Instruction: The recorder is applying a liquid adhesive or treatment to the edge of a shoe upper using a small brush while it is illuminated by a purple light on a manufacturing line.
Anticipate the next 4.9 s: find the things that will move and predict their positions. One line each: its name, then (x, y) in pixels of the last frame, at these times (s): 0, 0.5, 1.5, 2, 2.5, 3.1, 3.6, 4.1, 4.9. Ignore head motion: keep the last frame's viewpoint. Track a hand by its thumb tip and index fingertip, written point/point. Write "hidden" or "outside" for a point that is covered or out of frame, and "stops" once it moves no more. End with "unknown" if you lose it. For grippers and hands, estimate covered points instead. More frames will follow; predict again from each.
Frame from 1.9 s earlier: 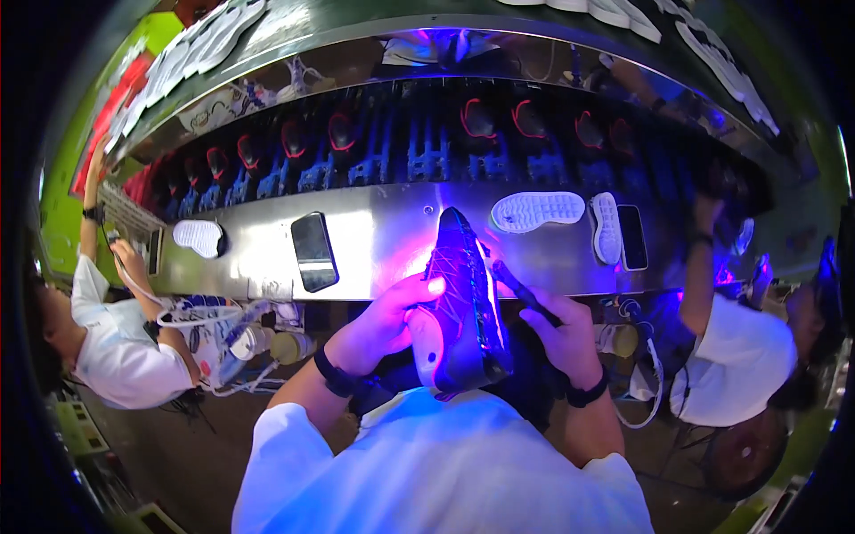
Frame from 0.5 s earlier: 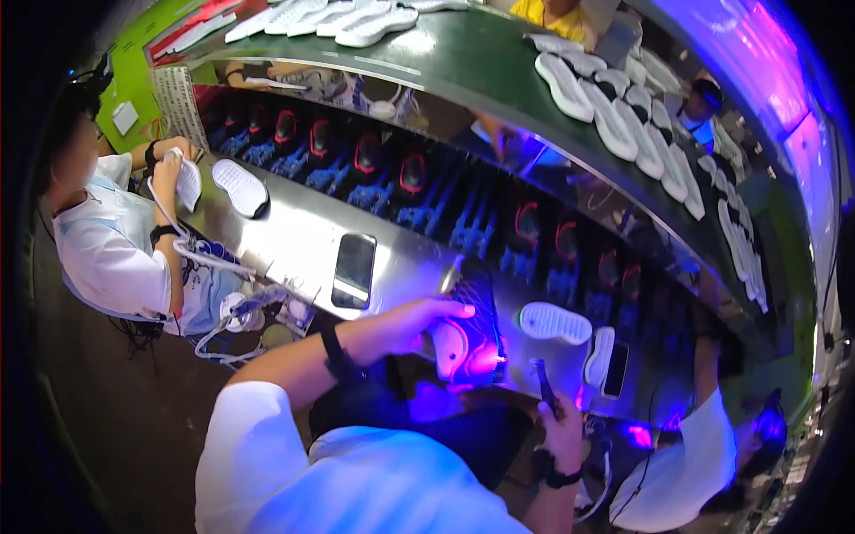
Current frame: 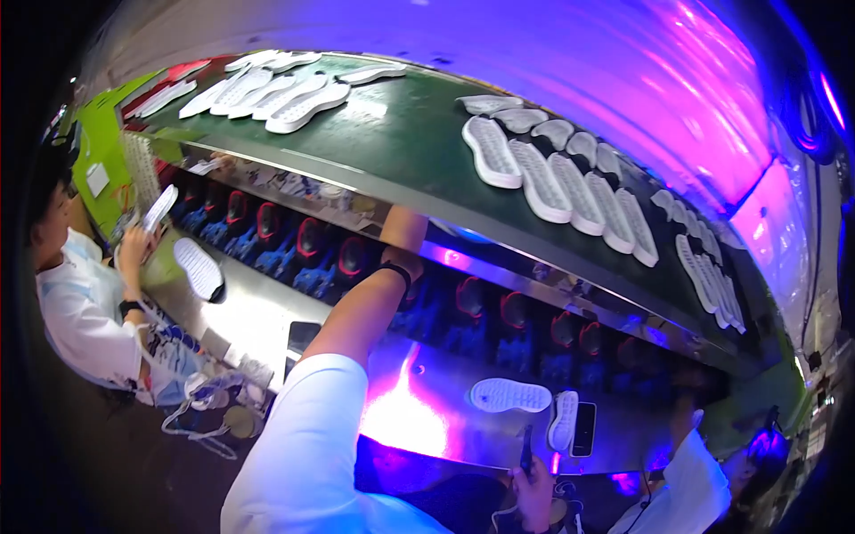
small glue brush: (526, 451) (531, 443) (548, 470) (465, 455) (448, 469) (458, 478) (470, 501) (492, 511) (511, 454)
black shoe upper with red trim: (514, 310) (514, 310) (458, 342) (402, 460) (405, 459) (411, 461) (423, 461) (452, 457) (466, 423)
left hand: (423, 254)/(422, 243) (466, 266)/(461, 255) (449, 329)/(450, 311) (412, 503)/(410, 465) (398, 498)/(408, 476) (403, 503)/(419, 479) (428, 504)/(444, 470) (472, 493)/(479, 447) (432, 450)/(460, 395)
right hand: (516, 468)/(521, 455) (518, 460)/(527, 445) (536, 481)/(547, 461) (468, 468)/(472, 447) (448, 484)/(448, 463) (460, 491)/(460, 470) (467, 516)/(468, 494) (481, 525)/(488, 503) (506, 466)/(510, 448)

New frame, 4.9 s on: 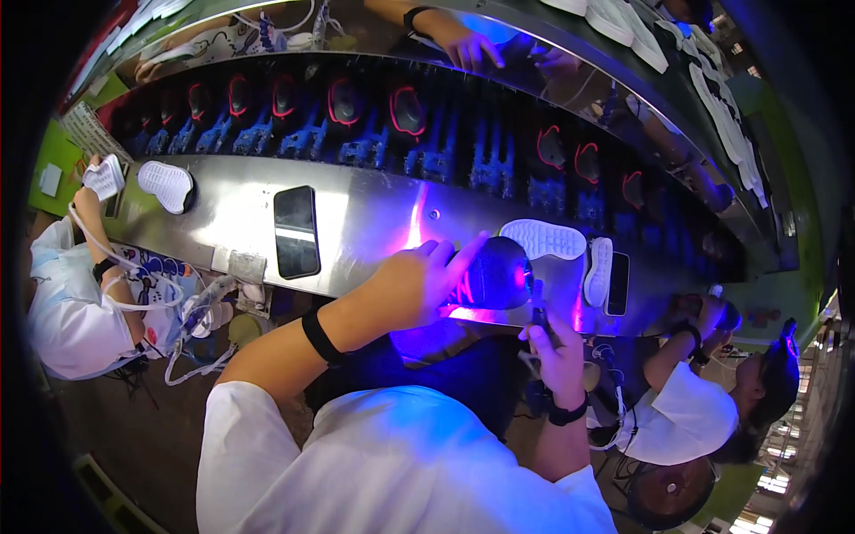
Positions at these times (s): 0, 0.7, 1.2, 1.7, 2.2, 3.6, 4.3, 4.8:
small glue brush: (540, 314) (545, 334) (516, 351) (527, 375) (530, 365) (518, 344) (528, 326) (574, 281)
black shoe upper with red trim: (484, 274) (484, 346) (481, 333) (464, 332) (473, 328) (441, 336) (480, 275) (493, 305)
left hand: (445, 312)/(475, 235) (481, 388)/(493, 323) (483, 347)/(480, 307) (469, 336)/(461, 300) (482, 330)/(472, 297) (412, 322)/(461, 355) (476, 323)/(481, 246) (463, 326)/(497, 346)
right hand: (535, 329)/(538, 305) (545, 355)/(549, 319) (519, 371)/(516, 344) (532, 395)/(525, 365) (533, 384)/(528, 357) (515, 359)/(513, 331) (525, 349)/(530, 318) (570, 308)/(583, 271)

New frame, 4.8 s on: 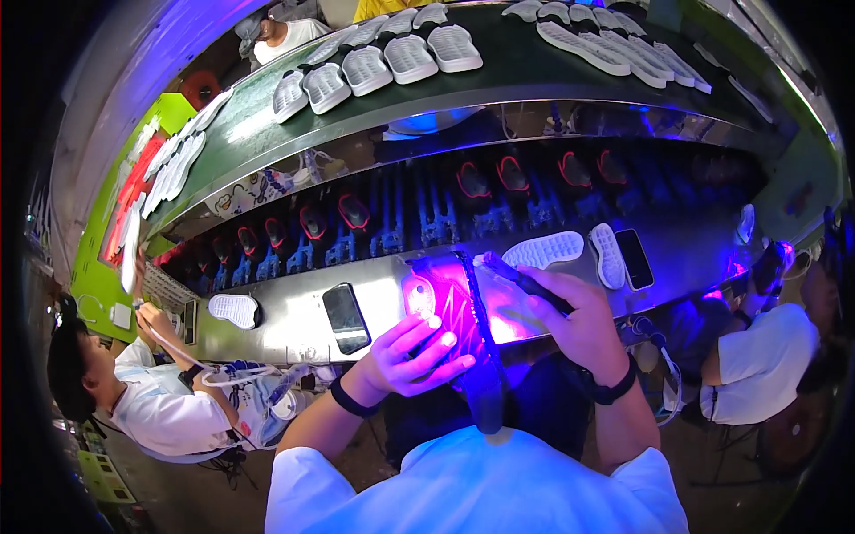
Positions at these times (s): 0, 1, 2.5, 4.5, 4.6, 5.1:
small glue brush: (521, 282) (570, 332) (579, 295) (534, 367) (529, 343) (545, 367)
black shoe upper with red trim: (462, 327) (478, 313) hidden (386, 204) stops
black shoe upper with red trim: (513, 175) (513, 175) (513, 175) (477, 358) (476, 357) (483, 351)
left hand: (448, 351)/(471, 359) (450, 328)/(478, 304) (476, 152)/(471, 132) (492, 397)/(487, 372) (488, 398)/(489, 369) (506, 394)/(499, 355)
right hand: (527, 306)/(528, 269) (572, 352)/(572, 330) (579, 312)/(582, 294) (538, 381)/(529, 361) (532, 357)/(526, 337) (550, 384)/(542, 363)

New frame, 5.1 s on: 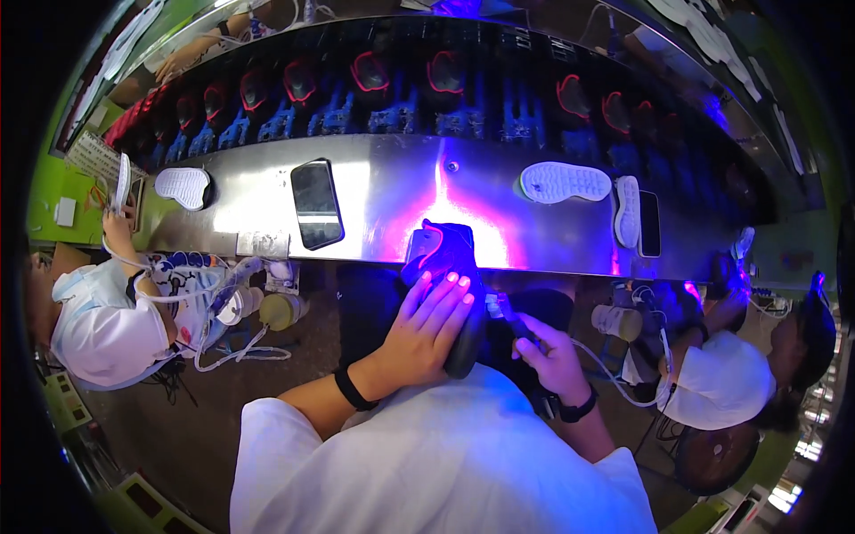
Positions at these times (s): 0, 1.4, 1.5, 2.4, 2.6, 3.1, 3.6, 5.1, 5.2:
small glue brush: (514, 322) (561, 264) (560, 262) (577, 283) (569, 305) (575, 333) (590, 329) (582, 241) (607, 240)
black shoe upper with red trim: (448, 287) (508, 214) (507, 213) (529, 287) (533, 287) (512, 283) (498, 277) (511, 255) (534, 258)
left hand: (464, 345)/(468, 296) (471, 241)/(497, 175) (466, 242)/(493, 176) (534, 311)/(521, 256) (538, 294)/(526, 259) (519, 277)/(504, 240) (499, 248)/(491, 244) (506, 309)/(509, 202) (519, 322)/(527, 206)
right hand: (517, 344)/(512, 316) (559, 283)/(557, 254) (554, 282)/(551, 255) (575, 302)/(575, 270) (566, 325)/(566, 294) (579, 352)/(570, 321) (591, 350)/(588, 316) (586, 263)/(588, 227) (608, 260)/(614, 218)

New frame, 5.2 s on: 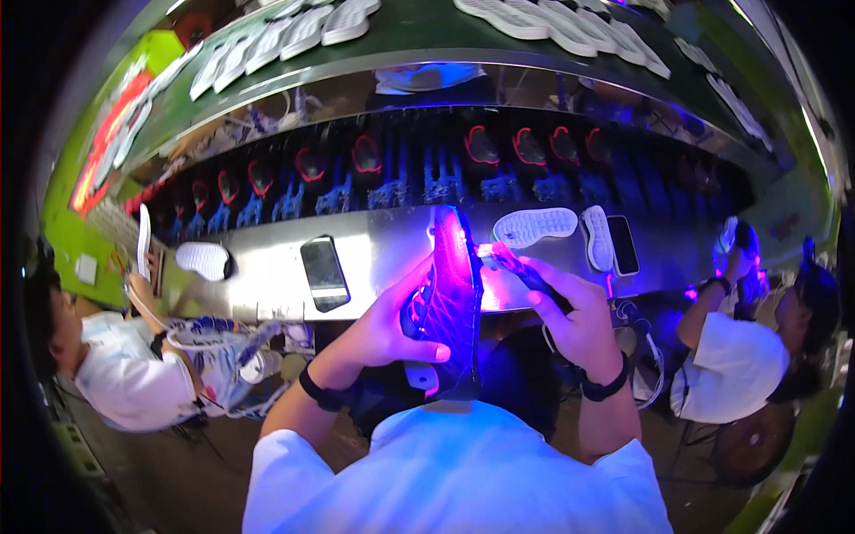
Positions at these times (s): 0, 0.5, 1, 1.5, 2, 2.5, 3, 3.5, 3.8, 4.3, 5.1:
small glue brush: (526, 275) (537, 303) (556, 279) (550, 263) (552, 265) (560, 261) (538, 290) (505, 299) (513, 317) (522, 333) (564, 358)
black shoe upper with red trim: (448, 304) (478, 293) (389, 170) hidden hidden hidden (399, 157) stops
black shoe upper with red trim: (529, 147) (529, 147) (529, 147) (529, 147) (529, 147) (508, 182) (468, 298) (457, 326) (460, 327) (464, 320) (509, 305)
left hand: (451, 360)/(451, 260) (487, 317)/(481, 259) (413, 151)/(401, 154) (472, 131)/(468, 109) (512, 123)/(502, 112) (479, 167)/(483, 166) (481, 333)/(456, 275) (473, 369)/(471, 342) (470, 370)/(474, 345) (481, 371)/(484, 333) (530, 336)/(524, 283)
right hand: (531, 293)/(529, 254) (536, 323)/(535, 294) (554, 295)/(558, 274) (545, 280)/(549, 265) (546, 282)/(552, 265) (552, 278)/(555, 262) (540, 306)/(540, 281) (510, 312)/(505, 292) (515, 332)/(510, 312) (527, 349)/(521, 325) (560, 375)/(556, 347)

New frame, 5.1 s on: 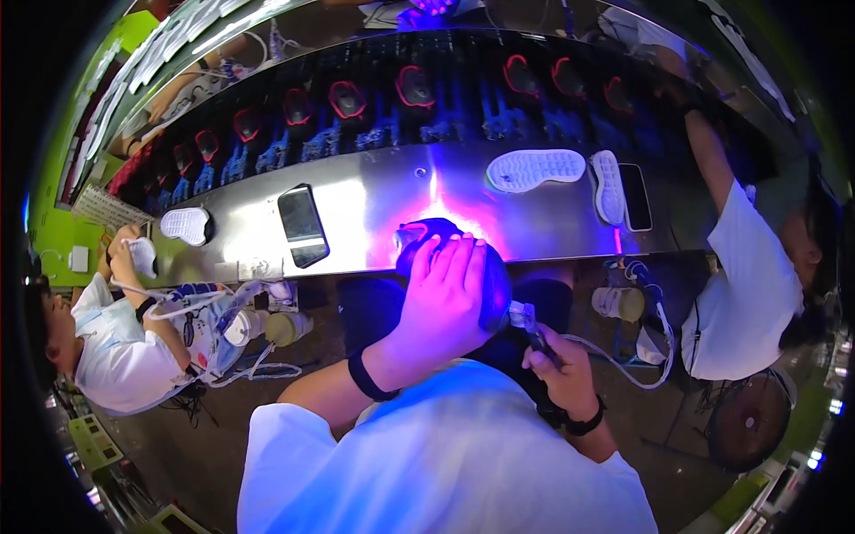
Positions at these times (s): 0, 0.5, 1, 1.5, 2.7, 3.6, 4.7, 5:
small glue brush: (536, 336) (553, 261) (547, 222) (549, 246) (570, 324) (580, 281) (547, 244) (542, 264)
black shoe upper with red trim: (457, 271) (484, 228) (463, 219) (477, 262) (474, 267) (474, 242) (470, 266) (468, 270)
left hand: (493, 308)/(481, 242) (507, 263)/(487, 183) (444, 272)/(440, 191) (480, 324)/(486, 239) (479, 267)/(468, 239) (474, 239)/(451, 209) (436, 258)/(483, 275) (436, 259)/(497, 279)
right hand: (529, 357)/(528, 322) (557, 282)/(555, 247) (542, 242)/(538, 209) (552, 269)/(543, 232) (578, 346)/(565, 315) (587, 303)/(576, 270) (570, 267)/(555, 230) (542, 280)/(536, 246)

